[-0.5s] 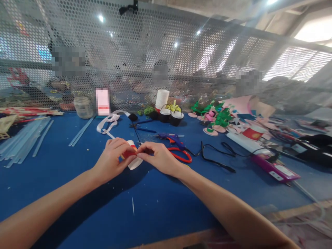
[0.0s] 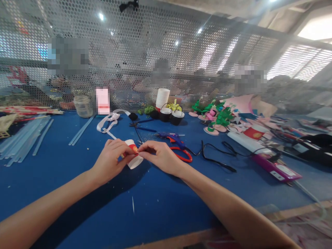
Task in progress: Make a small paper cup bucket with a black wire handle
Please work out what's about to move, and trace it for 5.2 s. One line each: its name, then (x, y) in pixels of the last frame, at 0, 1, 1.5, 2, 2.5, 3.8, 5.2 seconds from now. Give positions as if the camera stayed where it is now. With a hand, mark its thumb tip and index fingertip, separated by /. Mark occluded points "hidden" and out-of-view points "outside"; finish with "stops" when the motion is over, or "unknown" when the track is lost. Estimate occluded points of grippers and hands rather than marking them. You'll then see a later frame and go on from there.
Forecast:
red and white paper cup: (132, 154) (131, 153) (131, 152) (131, 153) (131, 152) (131, 152) (129, 146)
thin black wire: (139, 144) (142, 155) (142, 155) (143, 156) (143, 156) (142, 156) (144, 143)
left hand: (134, 154)/(132, 156) (130, 162)/(128, 168) (130, 164)/(129, 168) (130, 164)/(129, 168) (130, 164)/(130, 168) (132, 164)/(129, 169) (127, 150)/(126, 148)
right hand: (140, 153)/(138, 153) (147, 154)/(146, 157) (147, 155)/(145, 158) (148, 156)/(145, 160) (148, 156)/(146, 161) (144, 158)/(145, 161) (148, 142)/(147, 151)

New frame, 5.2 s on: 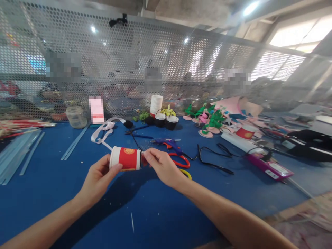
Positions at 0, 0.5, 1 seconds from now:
red and white paper cup: (126, 159) (126, 167) (120, 166)
thin black wire: (141, 154) (141, 158) (133, 157)
left hand: (124, 163)/(123, 161) (127, 170)/(130, 170) (121, 159)/(127, 159)
right hand: (144, 153)/(144, 163) (143, 155)/(141, 159) (173, 147)/(173, 148)

